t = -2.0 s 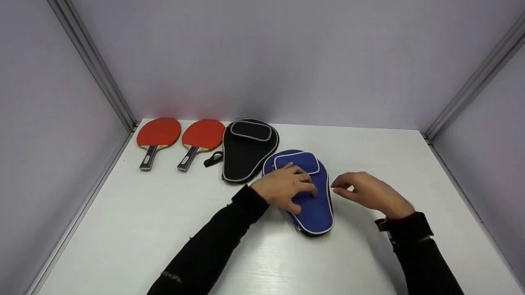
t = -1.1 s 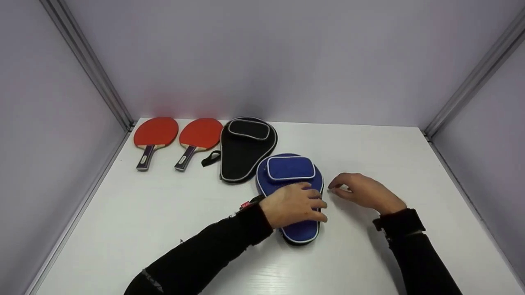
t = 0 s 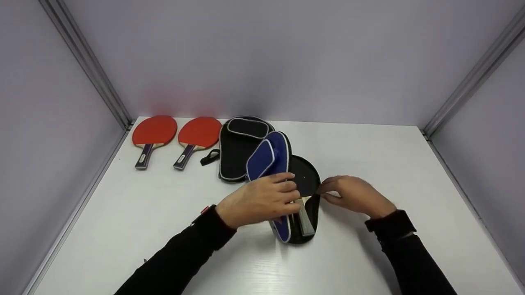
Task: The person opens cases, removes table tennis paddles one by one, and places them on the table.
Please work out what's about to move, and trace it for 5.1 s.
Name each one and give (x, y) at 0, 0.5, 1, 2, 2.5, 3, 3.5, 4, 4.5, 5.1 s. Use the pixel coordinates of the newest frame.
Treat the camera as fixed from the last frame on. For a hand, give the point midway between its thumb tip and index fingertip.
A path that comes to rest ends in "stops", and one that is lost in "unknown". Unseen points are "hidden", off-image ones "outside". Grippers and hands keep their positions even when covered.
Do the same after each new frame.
blue paddle case: (281, 188) (275, 195) (272, 196) (266, 200) stops
black table tennis paddle: (302, 188) (302, 188) (302, 188) (298, 185) (299, 180) (304, 170) (318, 160) (348, 140) (371, 140) (397, 143)
left hand: (290, 204) (266, 209) (259, 210) (256, 217) stops
right hand: (320, 194) (325, 196) (326, 198) (304, 216) (303, 206) (318, 189) (345, 171) (370, 156) (390, 153) (413, 154)

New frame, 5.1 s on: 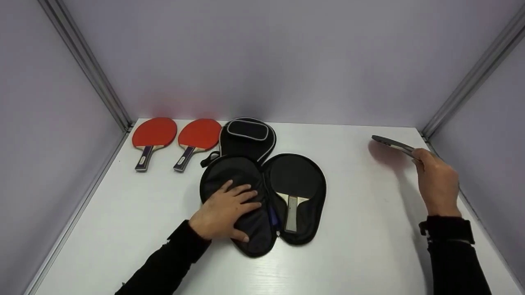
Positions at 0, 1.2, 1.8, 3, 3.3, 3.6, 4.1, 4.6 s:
right hand: (412, 156) (402, 158) (407, 170) (367, 159) (353, 165) (338, 173) (314, 194) (299, 213)

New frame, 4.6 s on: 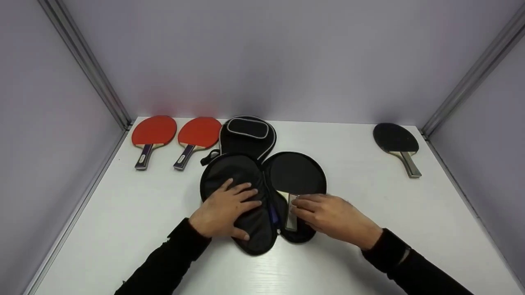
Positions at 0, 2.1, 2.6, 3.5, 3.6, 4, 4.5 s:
black table tennis paddle: (294, 184) (303, 161) (315, 150) (348, 144) (352, 144) (361, 143) (361, 141)
right hand: (299, 211) (323, 171) (342, 155) (370, 149) (373, 149) (380, 150) (373, 155)

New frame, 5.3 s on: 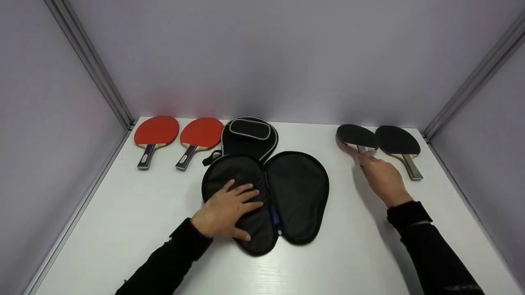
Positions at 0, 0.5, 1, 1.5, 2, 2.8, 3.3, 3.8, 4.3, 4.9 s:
blue paddle case: hidden hidden hidden (269, 201) (269, 201) (273, 205) (280, 206) (285, 208) (292, 206) (298, 210)
right hand: (360, 162) (359, 167) (349, 171) (327, 196) (327, 203) (327, 208) (327, 209) (327, 208) (327, 207) (336, 195)

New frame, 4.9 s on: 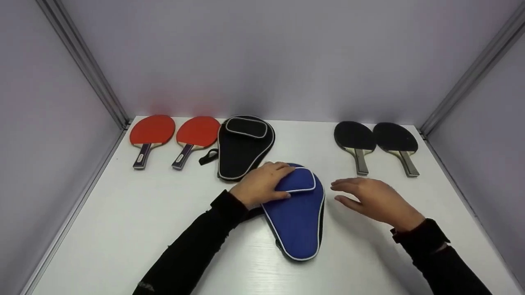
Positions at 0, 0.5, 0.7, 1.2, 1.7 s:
left hand: (293, 180) (288, 180) (285, 181) (270, 182) unknown
right hand: (333, 193) (308, 223) (299, 233) (300, 231) unknown

